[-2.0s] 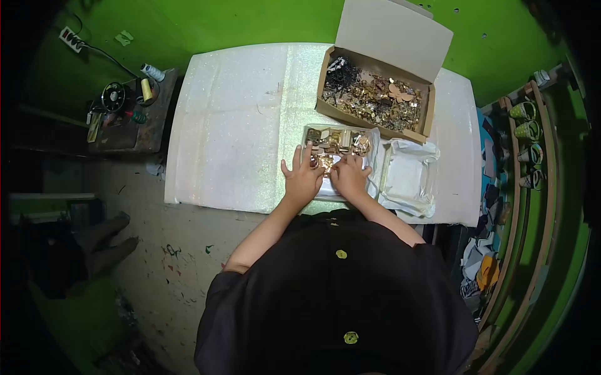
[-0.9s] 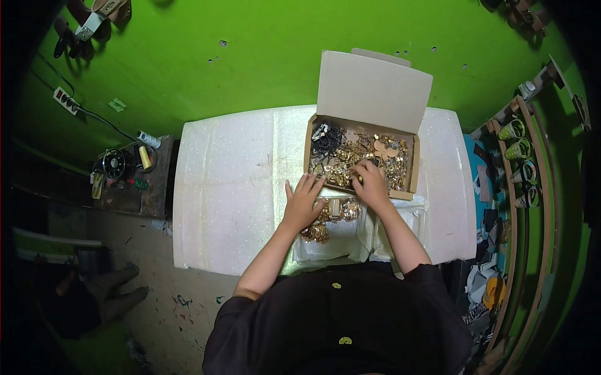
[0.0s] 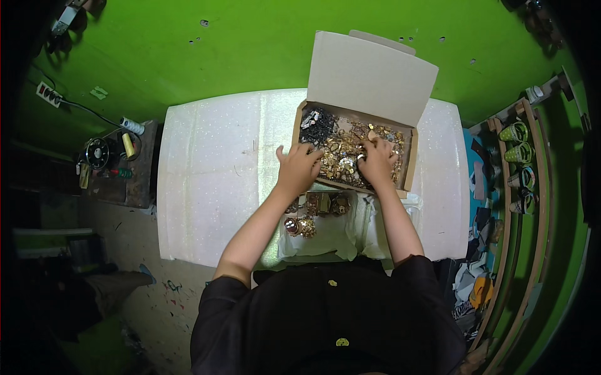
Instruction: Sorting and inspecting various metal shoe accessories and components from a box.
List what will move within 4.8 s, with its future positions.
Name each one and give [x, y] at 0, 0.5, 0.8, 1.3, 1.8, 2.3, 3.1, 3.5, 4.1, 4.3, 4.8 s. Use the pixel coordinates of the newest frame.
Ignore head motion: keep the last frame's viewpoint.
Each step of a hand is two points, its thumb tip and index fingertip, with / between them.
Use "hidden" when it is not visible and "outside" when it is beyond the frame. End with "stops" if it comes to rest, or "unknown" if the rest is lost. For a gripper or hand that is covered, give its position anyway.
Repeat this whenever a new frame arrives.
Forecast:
small gold metal ornament: hidden hidden hidden [334, 153] [336, 148] [335, 149] [310, 186] [293, 223] [295, 226] [295, 227] [299, 223]
small gold metal ornament: hidden hidden hidden hidden [347, 149] [353, 151] [334, 200] [321, 230] [310, 226] stops
left hand: [319, 166]/[322, 155] [329, 175]/[337, 164] [336, 170]/[337, 163] [334, 155]/[333, 151] [336, 154]/[330, 150] [336, 154]/[332, 149] [309, 191]/[302, 189] [297, 230]/[288, 227] unknown
right hand: [363, 162]/[365, 146] [341, 174]/[341, 165] [341, 166]/[346, 162] [353, 159]/[363, 145] [345, 156]/[348, 152] [351, 159]/[354, 152] [332, 208]/[336, 205] [318, 235]/[320, 235] [313, 231]/[315, 230] [312, 230]/[315, 229] [313, 231]/[314, 224]

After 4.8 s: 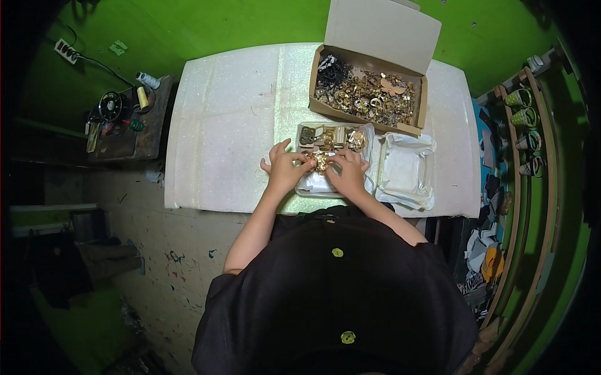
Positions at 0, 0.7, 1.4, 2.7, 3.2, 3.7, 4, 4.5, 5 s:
left hand: [314, 167]/[305, 165] [320, 172]/[321, 160] [317, 172]/[317, 168] [330, 97]/[332, 81] [357, 116]/[349, 110] [332, 92]/[329, 92] [329, 88]/[327, 84] [331, 87]/[327, 85] [332, 95]/[328, 95]
right hand: [327, 169]/[328, 163] [334, 171]/[336, 171] [330, 170]/[334, 165] [378, 104]/[380, 95] [374, 107]/[377, 100] [375, 100]/[375, 95] [350, 102]/[346, 96] [362, 95]/[359, 88] [373, 115]/[369, 103]

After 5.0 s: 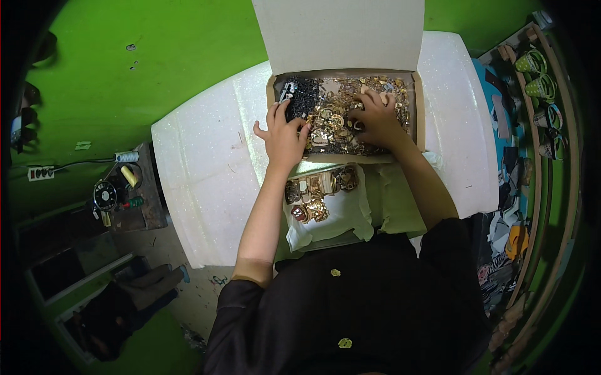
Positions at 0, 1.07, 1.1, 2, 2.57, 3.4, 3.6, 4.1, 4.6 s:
small gold metal stud: [309, 121] [304, 118] [304, 118] [301, 166] [299, 212] stops
small gold metal stud: hidden hidden hidden [342, 166] [333, 206] [329, 203] [331, 201] [329, 199] [325, 199]
left hand: [307, 128]/[303, 128] [303, 126]/[297, 126] [303, 126]/[298, 125] [304, 176]/[298, 172] [302, 219]/[298, 217] stops
right hand: [362, 132]/[355, 120] [372, 139]/[370, 133] [371, 138]/[370, 132] [348, 176]/[347, 170] [335, 212]/[337, 210] [332, 209]/[336, 206] [333, 208]/[335, 204] [332, 206]/[335, 199] [327, 207]/[331, 197]

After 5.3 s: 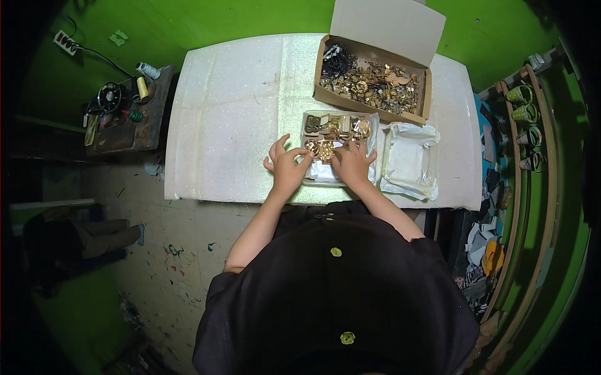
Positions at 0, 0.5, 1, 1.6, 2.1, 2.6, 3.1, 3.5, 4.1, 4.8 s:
left hand: [313, 158]/[308, 157] [317, 157]/[311, 156] [326, 157]/[322, 156] [317, 158]/[308, 143] [317, 160]/[309, 145] [323, 165]/[324, 158] [326, 156]/[328, 143] [343, 122]/[345, 97] [341, 91]/[338, 67] [355, 85]/[351, 84]
right hand: [334, 160]/[337, 153] [334, 160]/[336, 151] [328, 167]/[331, 164] [331, 163]/[335, 163] [334, 161]/[338, 151] [334, 159]/[336, 150] [353, 154]/[351, 144] [405, 113]/[403, 105] [382, 85]/[381, 82] [360, 94]/[361, 94]

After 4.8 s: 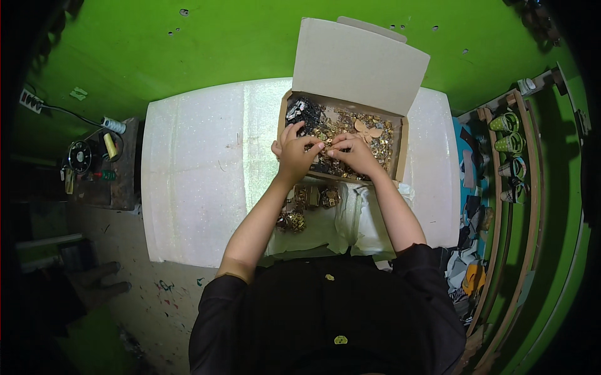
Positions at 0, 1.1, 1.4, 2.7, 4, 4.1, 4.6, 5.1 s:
small gold metal fitting: [323, 142] [278, 168] [278, 180] [276, 212] [283, 212] [283, 212] [282, 212] [295, 208]
small gold metal fitting: [330, 150] [354, 174] [353, 180] [304, 224] [311, 216] [309, 219] [311, 217] hidden
left hand: [323, 147]/[318, 144] [279, 171]/[276, 174] [279, 183]/[276, 186] [279, 215]/[275, 215] [286, 216]/[281, 216] [286, 217]/[281, 216] [285, 217]/[281, 216] [296, 213]/[292, 211]
right hand: [329, 155]/[330, 153] [356, 181]/[358, 174] [356, 188]/[356, 180] [305, 228]/[307, 225] [314, 220]/[322, 214] [313, 223]/[319, 217] [314, 224]/[318, 217] [303, 229]/[304, 222]

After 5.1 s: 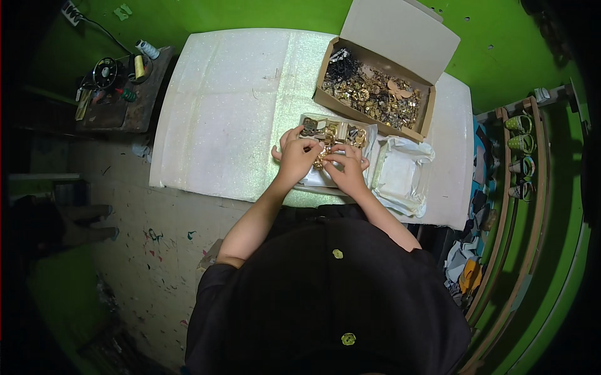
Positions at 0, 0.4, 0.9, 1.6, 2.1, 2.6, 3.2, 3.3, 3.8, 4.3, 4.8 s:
small gold metal piece: hidden hidden hidden hidden hidden hidden hidden hidden hidden [342, 88] [319, 125]
small gold metal piece: hidden hidden hidden hidden hidden hidden hidden hidden hidden [391, 89] [348, 137]
left hand: [322, 148]/[317, 147] [320, 157]/[321, 143] [313, 166]/[318, 157] [315, 165]/[317, 155] [325, 136]/[325, 113] [316, 93]/[316, 77] [327, 91]/[332, 82] [332, 96]/[334, 94] [333, 101]/[331, 99] [342, 94]/[339, 91] [320, 130]/[312, 129]
right hand: [325, 166]/[327, 162] [337, 165]/[338, 165] [335, 167]/[336, 161] [333, 171]/[333, 162] [349, 154]/[348, 141] [352, 107]/[352, 107] [348, 110]/[348, 109] [347, 111]/[347, 109] [356, 98]/[358, 98] [388, 94]/[390, 91] [345, 141]/[347, 139]

